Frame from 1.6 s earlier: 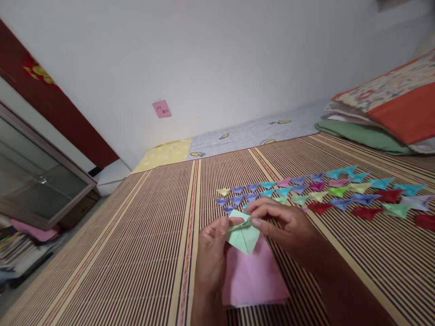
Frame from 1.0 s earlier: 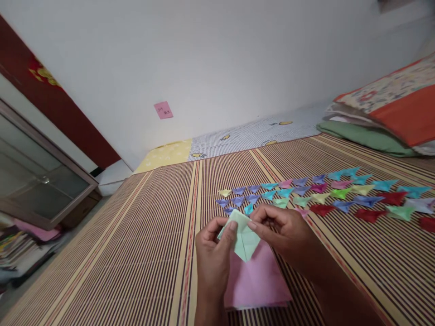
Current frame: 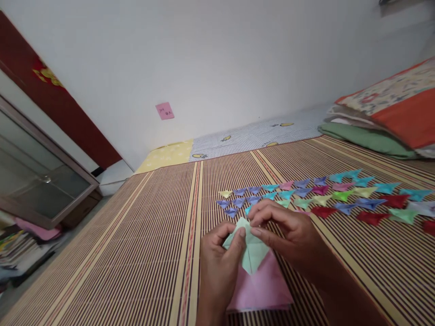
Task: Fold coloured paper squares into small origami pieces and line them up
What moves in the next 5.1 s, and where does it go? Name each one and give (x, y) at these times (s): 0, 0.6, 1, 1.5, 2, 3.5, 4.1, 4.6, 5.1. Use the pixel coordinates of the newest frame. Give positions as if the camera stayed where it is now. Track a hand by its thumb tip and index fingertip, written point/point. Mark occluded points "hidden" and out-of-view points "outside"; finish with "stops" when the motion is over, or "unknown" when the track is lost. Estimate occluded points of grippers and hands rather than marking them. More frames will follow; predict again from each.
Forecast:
light green origami paper: (249, 246) (254, 250) (258, 254) (256, 248) (256, 246) (256, 244) (260, 260) (259, 266) (246, 259)
left hand: (245, 227)/(248, 243) (248, 229)/(253, 251) (252, 231)/(255, 252) (258, 236)/(258, 248) (257, 234)/(251, 244) (263, 236)/(263, 239) (250, 234)/(260, 244) (248, 230)/(253, 249) (236, 228)/(238, 229)
right hand: (252, 227)/(256, 231) (254, 226)/(259, 231) (253, 229)/(259, 236) (254, 225)/(261, 236) (254, 225)/(262, 235) (256, 233)/(268, 242) (255, 237)/(264, 245) (254, 237)/(259, 247) (247, 239)/(245, 248)

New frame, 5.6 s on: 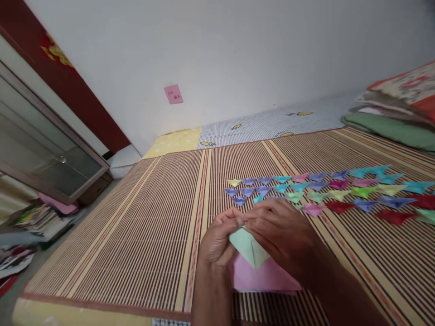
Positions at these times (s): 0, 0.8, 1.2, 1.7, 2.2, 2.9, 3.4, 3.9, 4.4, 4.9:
light green origami paper: (250, 246) (253, 230) (254, 231) (257, 231) (257, 231) (261, 238) (248, 224) (247, 222) (250, 224) (250, 230)
left hand: (246, 219)/(241, 219) (251, 212)/(250, 217) (251, 211)/(250, 217) (259, 219)/(253, 216) (259, 221)/(255, 219) (266, 228)/(261, 236) (250, 214)/(247, 218) (246, 213)/(243, 215) (249, 214)/(246, 217) (253, 219)/(249, 225)
right hand: (249, 228)/(248, 237) (257, 215)/(259, 225) (257, 214)/(263, 223) (257, 212)/(264, 222) (256, 214)/(260, 220) (257, 221)/(262, 227) (252, 216)/(255, 223) (260, 209)/(261, 220) (247, 218)/(256, 229) (253, 221)/(257, 228)

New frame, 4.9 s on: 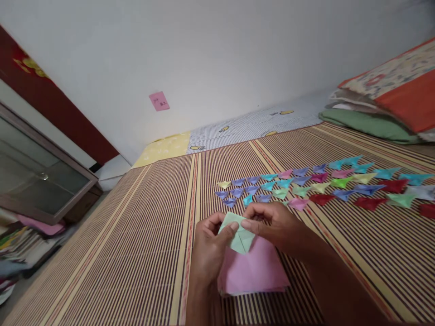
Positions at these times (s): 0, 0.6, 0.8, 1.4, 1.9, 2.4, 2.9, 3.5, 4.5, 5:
light green origami paper: (239, 233) (238, 231) (239, 231) (242, 231) (243, 226) (244, 223) (242, 227) (235, 223) (246, 244) (252, 227)
left hand: (241, 221)/(238, 227) (249, 224)/(242, 229) (245, 225)/(236, 230) (233, 215)/(234, 227) (231, 214)/(235, 221) (227, 218)/(235, 213) (244, 222)/(236, 226) (241, 219)/(240, 214) (248, 231)/(250, 242) (240, 216)/(252, 217)
right hand: (240, 223)/(246, 230) (241, 208)/(242, 216) (242, 207)/(242, 215) (246, 208)/(245, 213) (247, 205)/(249, 215) (250, 203)/(253, 212) (242, 212)/(246, 219) (246, 219)/(253, 228) (255, 228)/(244, 215) (251, 210)/(254, 215)

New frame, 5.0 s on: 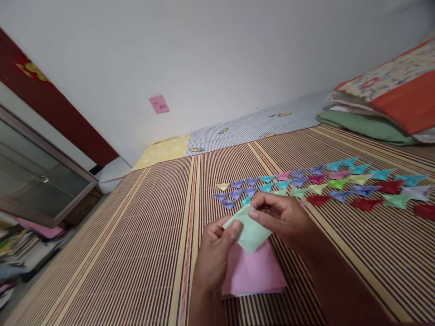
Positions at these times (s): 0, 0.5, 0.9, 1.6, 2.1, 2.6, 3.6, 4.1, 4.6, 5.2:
light green origami paper: (249, 229) (226, 221) (222, 215) (227, 215) (228, 216) (227, 217) (221, 217) (233, 228) (235, 217) (233, 214)
left hand: (237, 218)/(249, 219) (224, 212)/(228, 210) (220, 214)/(221, 211) (229, 213)/(238, 215) (231, 213)/(239, 216) (233, 213)/(239, 220) (226, 214)/(227, 221) (242, 221)/(242, 234) (230, 216)/(233, 223) (238, 220)/(237, 225)
right hand: (248, 212)/(251, 217) (248, 225)/(229, 217) (235, 219)/(230, 223) (239, 212)/(243, 224) (239, 213)/(244, 224) (237, 214)/(242, 227) (234, 216)/(241, 230) (234, 218)/(238, 224) (241, 208)/(244, 215) (232, 218)/(239, 225)

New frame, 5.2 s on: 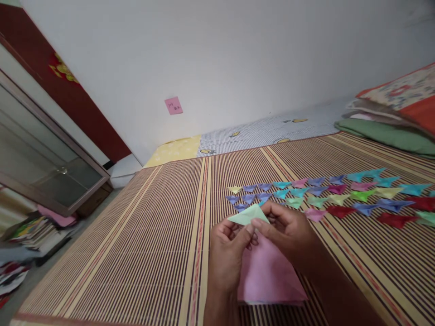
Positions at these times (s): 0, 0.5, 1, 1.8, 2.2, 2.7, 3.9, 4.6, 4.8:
light green origami paper: (251, 216) (244, 216) (236, 219) hidden hidden hidden hidden hidden hidden
left hand: (256, 223)/(254, 228) (248, 221)/(241, 232) (239, 224)/(230, 234) unknown
right hand: (250, 220)/(257, 228) (254, 227)/(266, 241) (280, 226)/(285, 245) unknown

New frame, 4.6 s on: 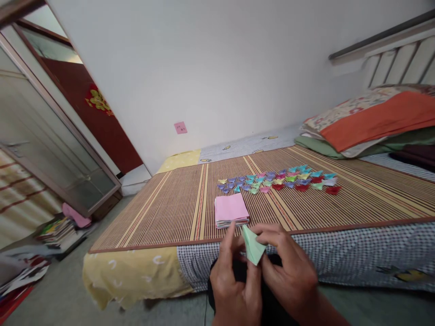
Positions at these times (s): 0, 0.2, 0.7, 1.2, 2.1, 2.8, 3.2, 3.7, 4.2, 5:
light green origami paper: (253, 245) (260, 246) (259, 257) (250, 248) (252, 252) (258, 248) (257, 254) (251, 249) (249, 248) (243, 255)
right hand: (258, 238)/(254, 242) (259, 237)/(257, 237) (256, 245)/(250, 245) (262, 242)/(254, 240) (254, 235)/(257, 249) (254, 226)/(260, 239) (250, 231)/(256, 241) (250, 229)/(251, 246) (252, 235)/(256, 250) (254, 256)/(243, 256)

